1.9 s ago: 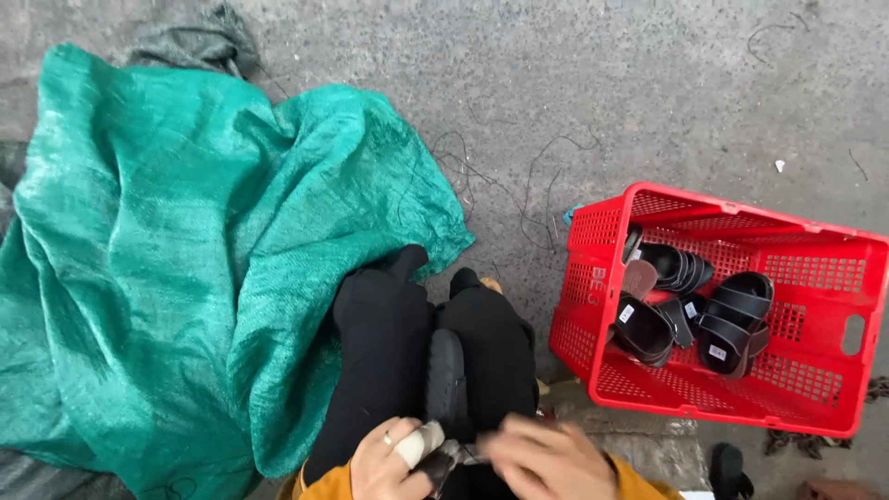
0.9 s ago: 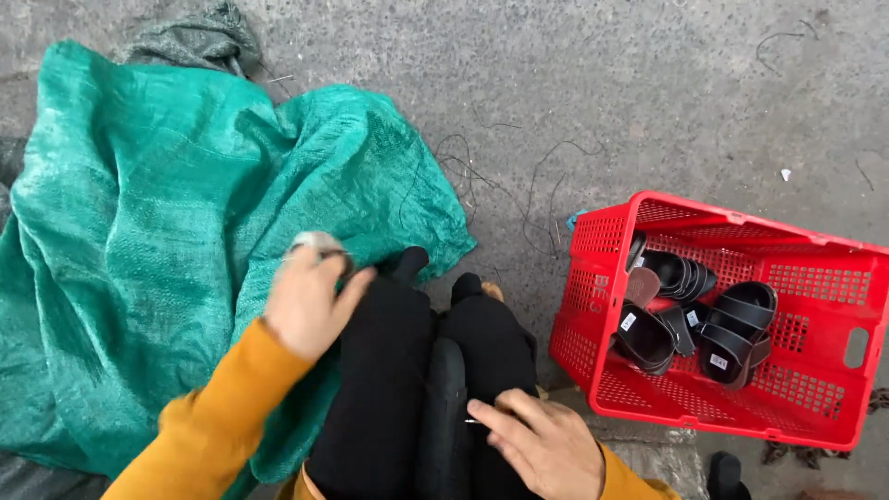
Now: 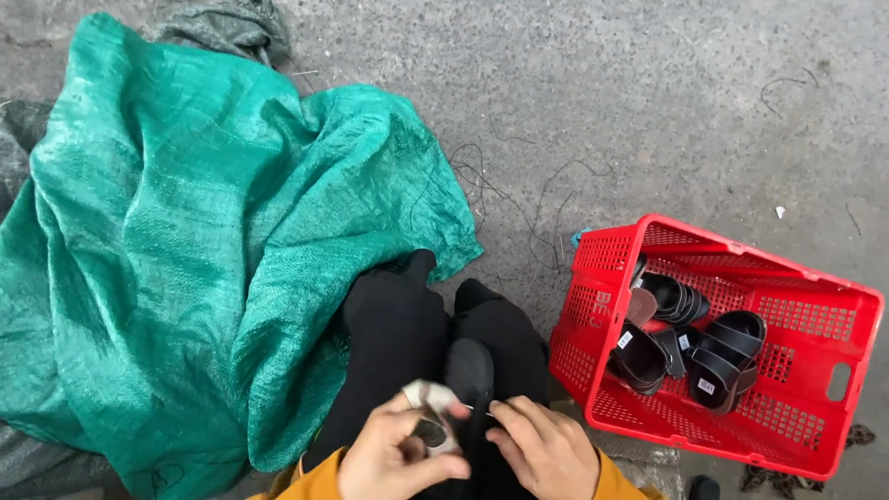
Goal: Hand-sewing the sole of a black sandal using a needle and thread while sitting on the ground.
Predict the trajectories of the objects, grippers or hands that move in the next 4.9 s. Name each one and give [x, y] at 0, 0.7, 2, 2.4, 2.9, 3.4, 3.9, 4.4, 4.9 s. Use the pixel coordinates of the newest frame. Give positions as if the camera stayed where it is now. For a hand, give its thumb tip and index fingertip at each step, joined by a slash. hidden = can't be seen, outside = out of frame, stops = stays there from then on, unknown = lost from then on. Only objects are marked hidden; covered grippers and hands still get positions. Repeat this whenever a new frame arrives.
black sandal being sewn: [468, 403] [466, 406] [457, 410] [457, 410] [452, 412] [468, 409] [457, 400] stops
sewing awl needle: [481, 411] [491, 427] [499, 425] [487, 405] [460, 405] [481, 409] [485, 421] [498, 438] [493, 402]
black thread: hidden hidden hidden [450, 378] [379, 342] [407, 370] [436, 398] [466, 426] [432, 383]
left hand: [462, 462]/[443, 446] [472, 451]/[477, 441] [456, 305]/[460, 346] [428, 378]/[441, 331] [460, 433]/[451, 375] [455, 419]/[455, 395] [470, 447]/[462, 441] [452, 432]/[431, 421] [386, 235]/[398, 251]
right hand: [498, 435]/[496, 405] [519, 452]/[505, 426] [501, 439]/[492, 431] [514, 419]/[486, 393] [482, 418]/[473, 399] [507, 432]/[508, 418] [518, 444]/[500, 422] [502, 445]/[490, 413] [501, 410]/[485, 392]

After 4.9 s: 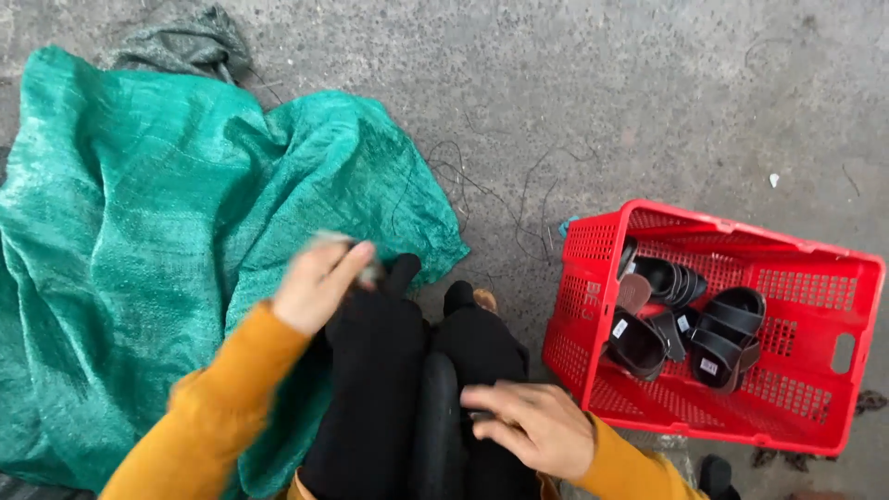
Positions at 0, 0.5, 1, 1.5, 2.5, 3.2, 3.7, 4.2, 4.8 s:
sewing awl needle: [478, 415] [462, 411] [452, 413] [467, 427] [498, 456] [500, 449] [499, 443] [472, 415] [467, 413]
black thread: [416, 400] [378, 358] hidden hidden [466, 426] [447, 415] [436, 402] [426, 389] [375, 370]
left hand: [358, 251]/[373, 266] [439, 449]/[434, 390] [446, 458]/[411, 436] [445, 437]/[440, 415] [444, 441]/[427, 445] [398, 427]/[418, 442] [411, 284]/[442, 320] [388, 362]/[405, 312] [445, 446]/[443, 382]
right hand: [487, 423]/[470, 407] [507, 424]/[460, 396] [480, 427]/[469, 402] [525, 428]/[481, 394] [500, 447]/[492, 436] [488, 458]/[490, 450] [485, 446]/[472, 442] [503, 433]/[477, 404] [499, 431]/[469, 402]

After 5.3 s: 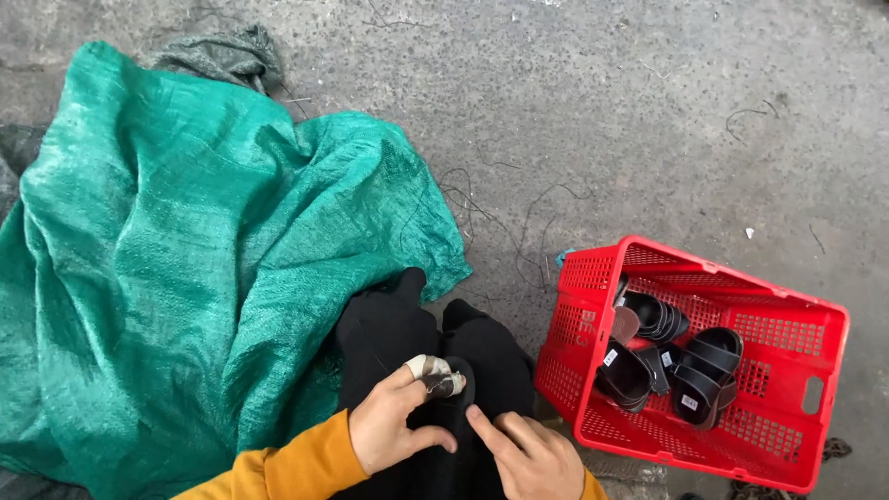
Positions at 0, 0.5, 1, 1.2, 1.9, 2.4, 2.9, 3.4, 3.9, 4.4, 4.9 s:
black sandal being sewn: [447, 419] [459, 409] [450, 416] [459, 419] [474, 434] stops
sewing awl needle: [476, 414] [476, 417] [481, 438] [484, 450] [493, 471] [483, 468] [492, 465] [502, 461] [512, 457] hidden hidden
black thread: [386, 364] hidden hidden hidden [388, 389] hidden hidden hidden [446, 402] [453, 401] hidden
red-handled thread snips: hidden hidden [549, 448] [549, 448] [549, 448] [549, 448] [556, 438] [563, 429] [497, 433] [484, 408] [504, 406]
left hand: [456, 450]/[460, 384] [433, 449]/[446, 433] [456, 440]/[469, 393] [456, 448]/[454, 398] [289, 363]/[293, 339] [370, 414]/[386, 393] [240, 346]/[256, 327] [444, 409]/[449, 396] [448, 405]/[441, 387] [456, 413]/[453, 399] [433, 396]/[435, 366]
right hand: [498, 444]/[475, 409] [488, 440]/[491, 409] [584, 462]/[545, 415] [488, 453]/[484, 449] [492, 494]/[494, 499] [470, 478]/[471, 478] [517, 432]/[528, 408] [566, 450]/[559, 431] [511, 445]/[505, 417] [476, 419]/[489, 390] [496, 414]/[505, 391]

